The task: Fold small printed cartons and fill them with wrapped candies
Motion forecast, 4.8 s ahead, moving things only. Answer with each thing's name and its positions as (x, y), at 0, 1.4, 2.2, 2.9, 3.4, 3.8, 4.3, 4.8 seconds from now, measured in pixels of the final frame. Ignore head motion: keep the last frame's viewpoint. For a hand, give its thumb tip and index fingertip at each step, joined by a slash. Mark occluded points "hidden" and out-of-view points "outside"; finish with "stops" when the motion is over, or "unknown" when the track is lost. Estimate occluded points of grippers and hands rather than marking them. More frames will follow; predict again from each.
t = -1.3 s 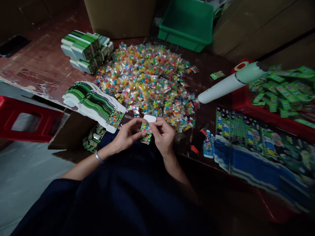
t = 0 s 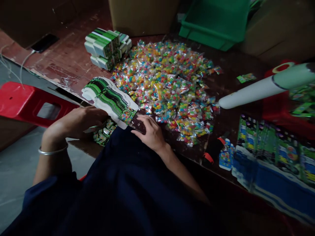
small printed carton: (127, 117) (152, 126) (155, 132) (156, 131) (154, 134) (153, 131) (143, 122) (152, 125)
left hand: (103, 118)/(104, 113) (156, 131)/(156, 130) (158, 133)/(157, 124) (156, 133)/(154, 120) (156, 135)/(160, 120) (156, 130)/(154, 119) (138, 124)/(138, 114) (155, 129)/(153, 123)
right hand: (132, 130)/(134, 119) (157, 127)/(164, 122) (162, 123)/(159, 126) (158, 118)/(161, 123) (160, 120)/(162, 126) (147, 142)/(157, 117) (170, 119)/(171, 113) (179, 110)/(182, 108)

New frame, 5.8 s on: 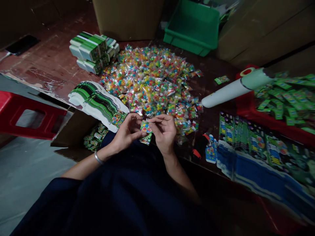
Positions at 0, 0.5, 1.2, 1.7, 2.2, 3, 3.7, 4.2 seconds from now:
small printed carton: (146, 132) (146, 132) (106, 129) hidden hidden hidden hidden hidden
small printed carton: (118, 119) (118, 119) (118, 119) (117, 120) (122, 121) (136, 124) (141, 124) (141, 133)
fanned stack of flat cartons: (97, 104) (97, 104) (97, 104) (101, 105) stops
left hand: (150, 134)/(141, 121) (147, 135)/(148, 117) (112, 137)/(115, 134) (104, 101)/(95, 89) (114, 110)/(104, 95) (133, 126)/(133, 111) (133, 120)/(131, 126) (143, 135)/(148, 128)
right hand: (150, 123)/(154, 119) (148, 120)/(151, 123) (144, 129)/(141, 123) (116, 135)/(112, 117) (121, 134)/(119, 119) (136, 137)/(137, 123) (147, 133)/(143, 132) (143, 141)/(144, 123)

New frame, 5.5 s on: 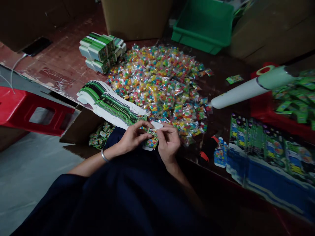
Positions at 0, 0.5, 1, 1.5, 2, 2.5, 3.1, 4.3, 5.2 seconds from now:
small printed carton: (152, 138) (150, 139) (148, 143) (137, 117) (149, 125) (155, 128) (153, 135) hidden hidden
small printed carton: (142, 119) (142, 119) (142, 119) (142, 119) hidden hidden hidden (143, 123) (148, 128)
left hand: (155, 136)/(150, 130) (152, 137)/(148, 128) (152, 138)/(153, 135) (131, 118)/(126, 109) (147, 134)/(147, 125) (154, 134)/(151, 118) (152, 135)/(148, 122) (110, 126)/(111, 120) (147, 130)/(152, 121)
right hand: (158, 130)/(160, 130) (155, 128)/(157, 131) (153, 137)/(153, 137) (152, 127)/(148, 122) (172, 117)/(176, 115) (160, 124)/(160, 118) (157, 125)/(158, 126) (145, 138)/(140, 129) (146, 142)/(151, 124)

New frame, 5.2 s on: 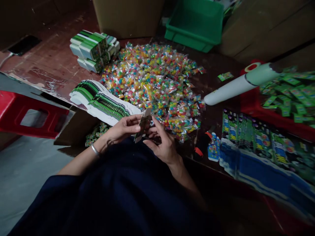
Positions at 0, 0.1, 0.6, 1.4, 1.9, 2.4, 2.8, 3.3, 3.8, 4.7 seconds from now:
small printed carton: (144, 127) (142, 128) (145, 126) (145, 136) (144, 134) (142, 137) (130, 122) (136, 125) (150, 126) (146, 126)
clear candy packet: hidden hidden hidden hidden hidden hidden (154, 123) (157, 117) (156, 116) hidden
left hand: (142, 128)/(148, 119) (143, 134)/(149, 124) (147, 128)/(145, 128) (146, 133)/(146, 127) (144, 133)/(142, 122) (144, 133)/(148, 127) (136, 128)/(128, 120) (139, 133)/(139, 125) (146, 132)/(147, 127) (148, 131)/(146, 120)
right hand: (142, 140)/(146, 122) (144, 139)/(147, 120) (148, 130)/(151, 129) (151, 126)/(152, 130) (148, 124)/(151, 125) (147, 131)/(148, 132) (157, 124)/(154, 119) (157, 119)/(156, 117) (162, 111)/(163, 117) (150, 126)/(153, 117)

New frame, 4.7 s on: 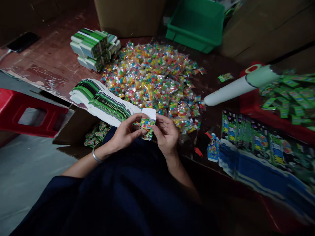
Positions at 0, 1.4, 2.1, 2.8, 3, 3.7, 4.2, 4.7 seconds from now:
small printed carton: (147, 127) (129, 125) hidden hidden hidden hidden hidden hidden
small printed carton: (139, 130) (139, 130) (142, 120) (146, 133) (145, 126) (146, 133) stops
left hand: (149, 131)/(147, 120) (127, 128)/(131, 122) (138, 119)/(137, 125) (147, 141)/(151, 136) (148, 130)/(146, 130) (148, 131)/(147, 123) (147, 130)/(140, 122) (145, 133)/(148, 121)
right hand: (151, 126)/(154, 117) (144, 133)/(144, 120) (151, 132)/(146, 131) (144, 141)/(150, 136) (147, 133)/(151, 126) (151, 126)/(151, 123) (150, 125)/(153, 125) (150, 125)/(151, 128)

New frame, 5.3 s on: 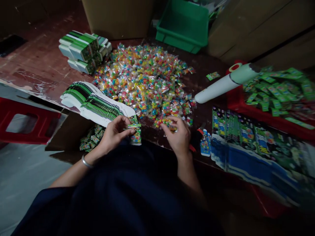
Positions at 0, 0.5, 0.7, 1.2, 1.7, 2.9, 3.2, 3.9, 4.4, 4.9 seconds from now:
small printed carton: (134, 127) (140, 123) (145, 127) (146, 128) (144, 132) (121, 130) hidden hidden hidden hidden
small printed carton: (136, 136) (136, 136) (136, 136) (136, 136) (136, 136) (136, 136) (134, 124) (134, 121) (139, 133) (140, 126)
clear candy packet: hidden (176, 118) (169, 117) (155, 123) hidden hidden hidden hidden hidden hidden
left hand: (137, 132)/(130, 127) (139, 130)/(138, 126) (143, 132)/(144, 129) (145, 134)/(141, 124) (145, 133)/(141, 126) (120, 132)/(123, 125) (99, 125)/(99, 115) (132, 121)/(129, 126) (141, 135)/(146, 127) (141, 130)/(142, 129)
right hand: (161, 125)/(165, 121) (179, 119)/(175, 115) (173, 118)/(175, 109) (150, 119)/(151, 120) (148, 125)/(147, 125) (141, 122)/(139, 119) (133, 128)/(132, 122) (145, 129)/(141, 129) (138, 139)/(140, 118) (144, 129)/(150, 121)

